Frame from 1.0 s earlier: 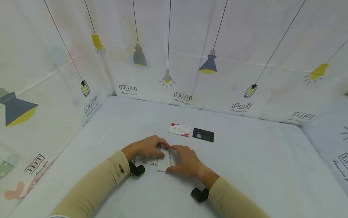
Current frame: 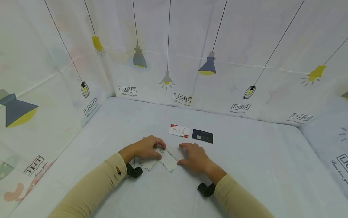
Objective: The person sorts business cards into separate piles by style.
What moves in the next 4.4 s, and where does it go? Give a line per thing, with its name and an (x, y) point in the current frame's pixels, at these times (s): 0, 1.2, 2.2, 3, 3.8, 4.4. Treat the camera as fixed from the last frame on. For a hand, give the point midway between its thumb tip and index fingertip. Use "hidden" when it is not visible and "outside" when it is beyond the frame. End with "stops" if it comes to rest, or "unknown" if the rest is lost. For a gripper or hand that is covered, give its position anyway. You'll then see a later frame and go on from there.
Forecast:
white business card with green leaf border: (167, 160) (171, 156) (172, 154) (177, 153) (190, 150) (208, 147)
left hand: (169, 152) (172, 153) (174, 152) (174, 151) (185, 148) (202, 144)
right hand: (182, 153) (180, 155) (181, 154) (186, 152) (202, 150) (221, 148)

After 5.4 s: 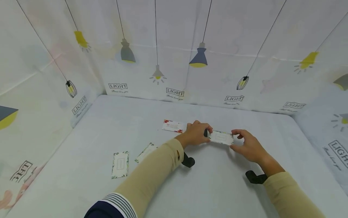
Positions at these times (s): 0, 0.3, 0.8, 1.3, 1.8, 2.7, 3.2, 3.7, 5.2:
left hand: (214, 137) (215, 137) (214, 136) (214, 134) (213, 133) (211, 133) (202, 135) (184, 140) (151, 156)
right hand: (234, 138) (234, 138) (232, 136) (232, 134) (231, 133) (230, 133) (220, 138) (204, 141) (162, 147)

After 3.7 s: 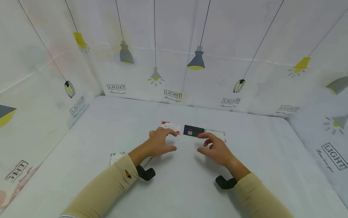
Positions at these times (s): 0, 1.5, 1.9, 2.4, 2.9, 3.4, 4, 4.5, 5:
white business card with green leaf border: (148, 161) (142, 156) (144, 156) (145, 157) (146, 157) (146, 159) (149, 156) (155, 151) (170, 145)
left hand: (181, 141) (148, 157) (148, 157) (149, 157) (149, 157) (150, 158) (150, 156) (155, 151) (170, 143)
right hand: (201, 142) (159, 148) (159, 149) (159, 150) (159, 151) (158, 153) (161, 152) (169, 146) (184, 143)

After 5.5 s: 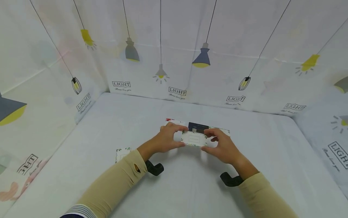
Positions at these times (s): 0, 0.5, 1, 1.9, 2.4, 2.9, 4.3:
white business card with green leaf border: (194, 139) (209, 137) (218, 136) (222, 135) (223, 135) (221, 133) (220, 133)
left hand: (191, 136) (206, 134) (214, 133) (219, 133) (219, 134) (217, 131) (215, 130)
right hand: (207, 139) (221, 137) (230, 136) (234, 135) (235, 135) (233, 133) (231, 133)

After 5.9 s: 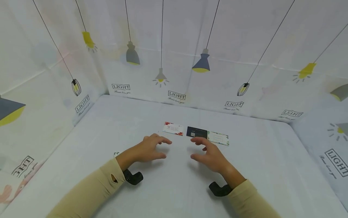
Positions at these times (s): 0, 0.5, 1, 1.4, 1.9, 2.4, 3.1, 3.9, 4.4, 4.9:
white business card with green leaf border: (117, 155) (117, 155) (119, 165) (125, 164) (132, 169) (142, 175) (147, 169) (150, 166) (159, 160) (178, 154)
left hand: (173, 149) (152, 157) (137, 155) (141, 156) (143, 154) (146, 156) (148, 162) (150, 165) (158, 158) (174, 153)
right hand: (195, 146) (178, 155) (170, 158) (166, 160) (163, 162) (156, 170) (162, 166) (167, 162) (177, 158) (193, 155)

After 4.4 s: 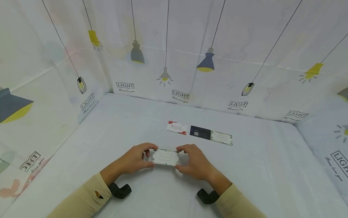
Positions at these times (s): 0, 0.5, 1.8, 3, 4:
white business card with green leaf border: (165, 157) (182, 153) (220, 142) (224, 137) (223, 136)
left hand: (161, 156) (178, 152) (214, 140) (219, 135) (218, 133)
right hand: (181, 157) (196, 154) (233, 144) (237, 138) (235, 137)

